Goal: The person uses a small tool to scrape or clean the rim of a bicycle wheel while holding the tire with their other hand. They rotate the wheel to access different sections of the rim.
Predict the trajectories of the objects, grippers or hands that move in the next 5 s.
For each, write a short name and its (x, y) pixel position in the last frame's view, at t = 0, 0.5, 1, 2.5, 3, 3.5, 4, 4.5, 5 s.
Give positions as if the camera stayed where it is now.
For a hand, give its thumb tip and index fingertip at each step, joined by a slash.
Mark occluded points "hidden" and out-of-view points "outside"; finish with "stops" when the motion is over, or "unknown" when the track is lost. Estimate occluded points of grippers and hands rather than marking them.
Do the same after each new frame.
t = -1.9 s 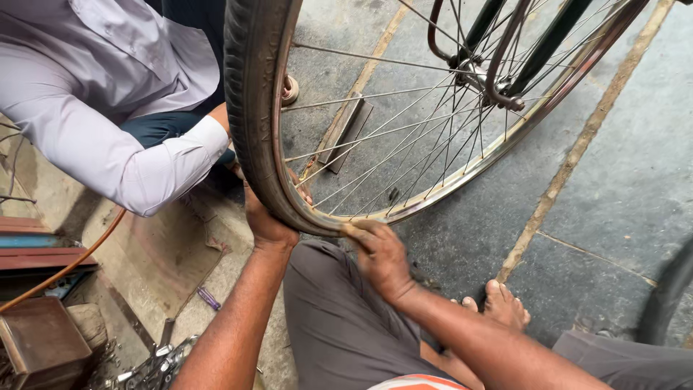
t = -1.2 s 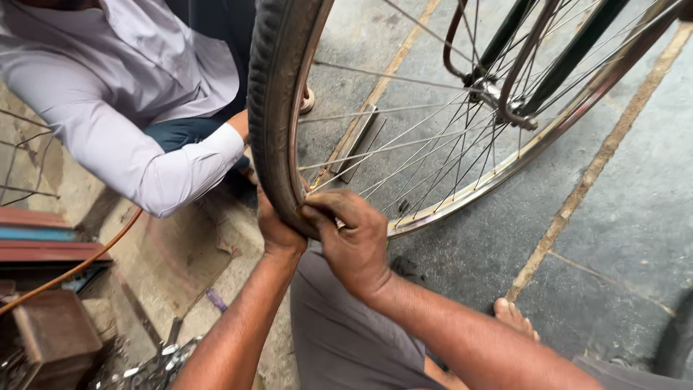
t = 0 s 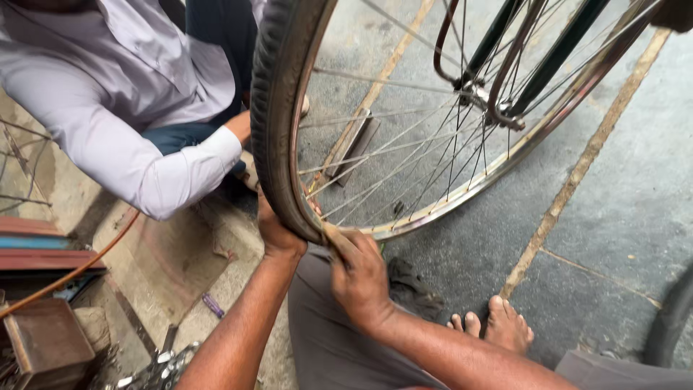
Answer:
small brown scraping tool: (328, 233) (360, 237) (370, 235) (385, 232) (371, 229) (364, 239) (364, 238) (354, 228) (353, 224)
right hand: (340, 249)/(333, 222) (360, 268)/(360, 233) (383, 262)/(377, 228) (381, 259)/(381, 217) (384, 266)/(385, 225) (371, 268)/(372, 225) (365, 271)/(368, 224) (359, 271)/(362, 227) (364, 273)/(361, 228)

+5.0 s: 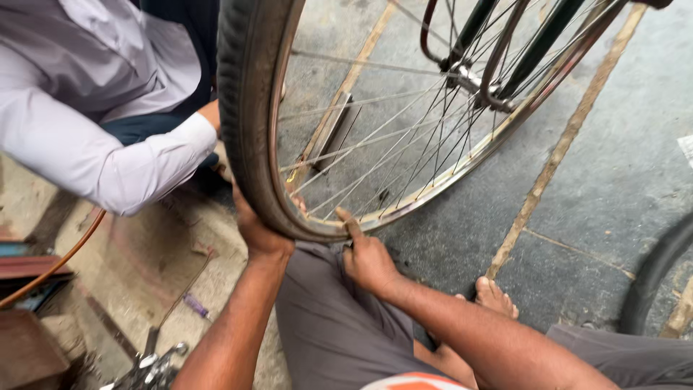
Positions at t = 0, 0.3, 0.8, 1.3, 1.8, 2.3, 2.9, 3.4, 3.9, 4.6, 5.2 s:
bicycle front wheel: (458, 76) (453, 79) (448, 80) (447, 76) (450, 65) (449, 78) (447, 68) (448, 73) (444, 78) (444, 75) (446, 83)
small brown scraping tool: (341, 214) (347, 231) (354, 233) (376, 219) (373, 204) (392, 218) (378, 218) (393, 210) (401, 207) (400, 204) (409, 204)
left hand: (237, 184)/(268, 174) (233, 182)/(268, 176) (228, 182)/(269, 179) (224, 174)/(256, 166) (227, 181)/(264, 174) (227, 181)/(259, 176) (220, 176)/(254, 167) (219, 176)/(252, 158) (230, 175)/(254, 163) (227, 176)/(251, 156) (214, 175)/(243, 161)
right hand: (355, 264)/(350, 218) (353, 265)/(360, 219) (358, 258)/(364, 223) (380, 246)/(385, 204) (385, 240)/(379, 200) (391, 239)/(388, 201) (390, 242)/(388, 202) (406, 234)/(392, 202) (409, 227)/(398, 193) (411, 235)/(401, 200) (425, 223)/(405, 195)

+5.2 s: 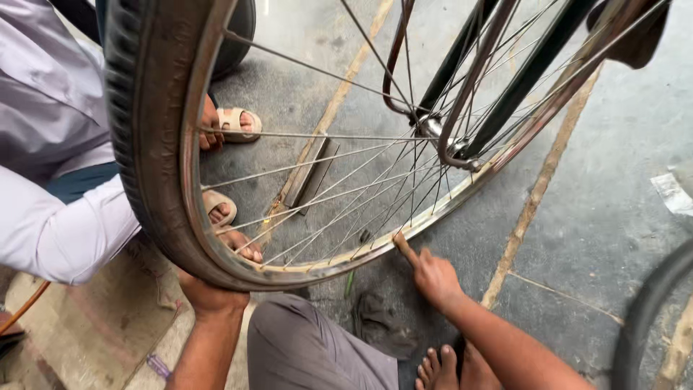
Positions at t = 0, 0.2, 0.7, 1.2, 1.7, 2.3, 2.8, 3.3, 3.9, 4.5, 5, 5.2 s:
bicycle front wheel: (428, 127) (428, 125) (431, 130) (424, 131) (424, 127) (418, 130) (417, 134) (421, 120) (412, 130) (417, 137) (416, 131) (415, 119)
small brown scraping tool: (397, 239) (395, 232) (407, 230) (407, 238) (390, 229) (412, 217) (426, 226) (411, 215) (450, 215) (436, 218) (442, 203) (429, 213)
left hand: (180, 234)/(214, 214) (186, 243)/(222, 229) (190, 237)/(221, 237) (180, 237)/(210, 234) (182, 240)/(214, 236) (180, 245)/(210, 258) (169, 240)/(207, 238) (176, 237)/(207, 252) (172, 232)/(211, 248) (174, 230)/(208, 227) (178, 225)/(209, 236) (172, 223)/(204, 230)
right hand: (415, 259)/(393, 230) (414, 260)/(397, 227) (417, 253)/(404, 221) (420, 255)/(403, 222) (414, 262)/(396, 231) (435, 245)/(413, 218) (440, 237)/(420, 209) (431, 239)/(416, 211) (440, 226)/(436, 214) (455, 235)/(438, 206) (457, 235)/(438, 204) (454, 242)/(441, 207)

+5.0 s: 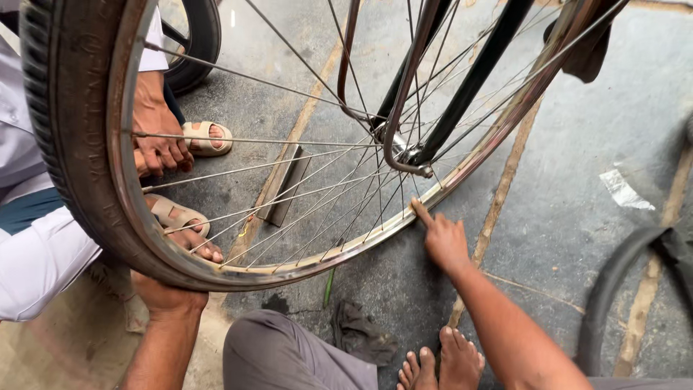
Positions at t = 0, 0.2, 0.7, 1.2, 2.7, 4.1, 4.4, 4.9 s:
bicycle front wheel: (387, 135) (385, 124) (390, 124) (392, 124) (416, 185) (372, 123) (372, 110) (374, 113)
small brown scraping tool: (416, 206) (404, 216) (416, 214) (388, 235) hidden (405, 207) (360, 242) (377, 232)
left hand: (139, 238)/(174, 249) (131, 237)/(168, 242) (138, 238)/(178, 241) (140, 240)/(175, 222) (245, 146)/(193, 95) (195, 248)/(163, 245) (184, 248)/(165, 247) (189, 250)/(175, 252)
right hand: (431, 236)/(412, 207) (428, 243)/(414, 210) (427, 245)/(411, 214) (395, 262)/(381, 229) (491, 135)/(462, 166) (394, 222)/(393, 215) (374, 238)/(367, 227) (376, 243)/(367, 229)

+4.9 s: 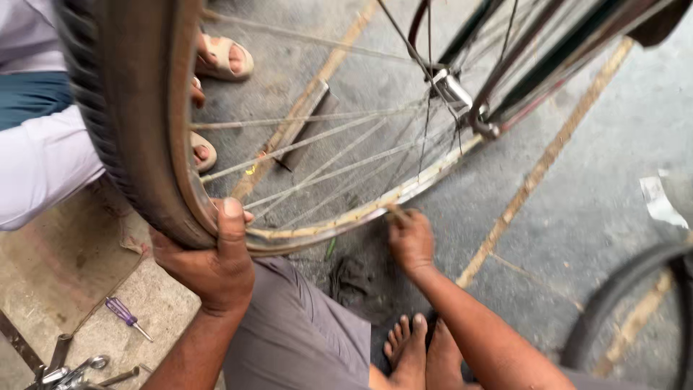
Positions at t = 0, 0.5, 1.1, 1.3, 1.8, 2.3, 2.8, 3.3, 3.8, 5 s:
small brown scraping tool: (394, 212) (387, 200) (380, 213) (374, 198) (382, 206) (389, 199) (387, 198) (386, 204) (373, 221) (366, 231)
left hand: (226, 205)/(208, 204) (223, 209)/(203, 206) (231, 201)/(218, 203) (230, 201)/(217, 203) (227, 204)/(207, 198) (231, 206)/(207, 198) (227, 207)/(202, 200) (232, 205)/(198, 190) (232, 204)/(202, 195) (243, 208)/(208, 194)
right hand: (391, 223)/(385, 208) (395, 232)/(386, 201) (394, 236)/(378, 204) (391, 237)/(382, 207) (400, 236)/(385, 202) (404, 233)/(391, 200) (399, 232)/(392, 197) (394, 234)/(381, 198) (378, 237)/(367, 201) (373, 252)/(366, 214)

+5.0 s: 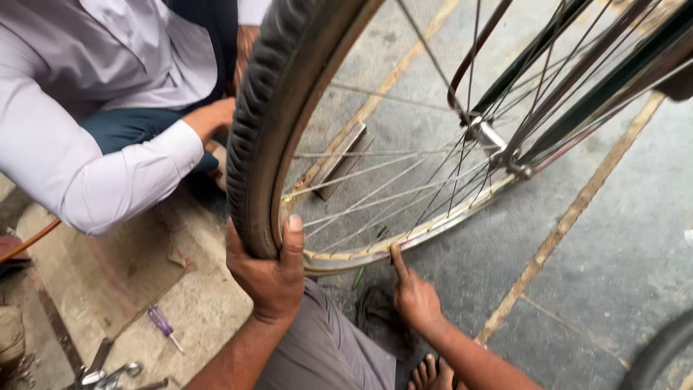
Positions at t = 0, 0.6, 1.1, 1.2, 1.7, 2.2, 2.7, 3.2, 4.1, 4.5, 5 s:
small brown scraping tool: (394, 252) (403, 241) (402, 242) (402, 241) (390, 239) (418, 241) (424, 232) (441, 227) (429, 231) (418, 239) (421, 239)
left hand: (296, 216)/(265, 203) (289, 218)/(263, 210) (286, 217)/(256, 206) (285, 217)/(255, 205) (288, 219)/(260, 210) (288, 217)/(257, 204) (289, 218)/(251, 199) (285, 223)/(252, 211) (284, 221)/(246, 210) (282, 221)/(252, 212) (267, 207)/(243, 195)
right hand: (399, 274)/(394, 236) (403, 245)/(403, 236) (401, 246)/(405, 237) (399, 251)/(401, 233) (402, 268)/(398, 235) (411, 270)/(406, 236) (426, 262)/(415, 229) (441, 259)/(430, 225) (433, 259)/(428, 228) (431, 260)/(428, 223) (429, 262)/(421, 228)

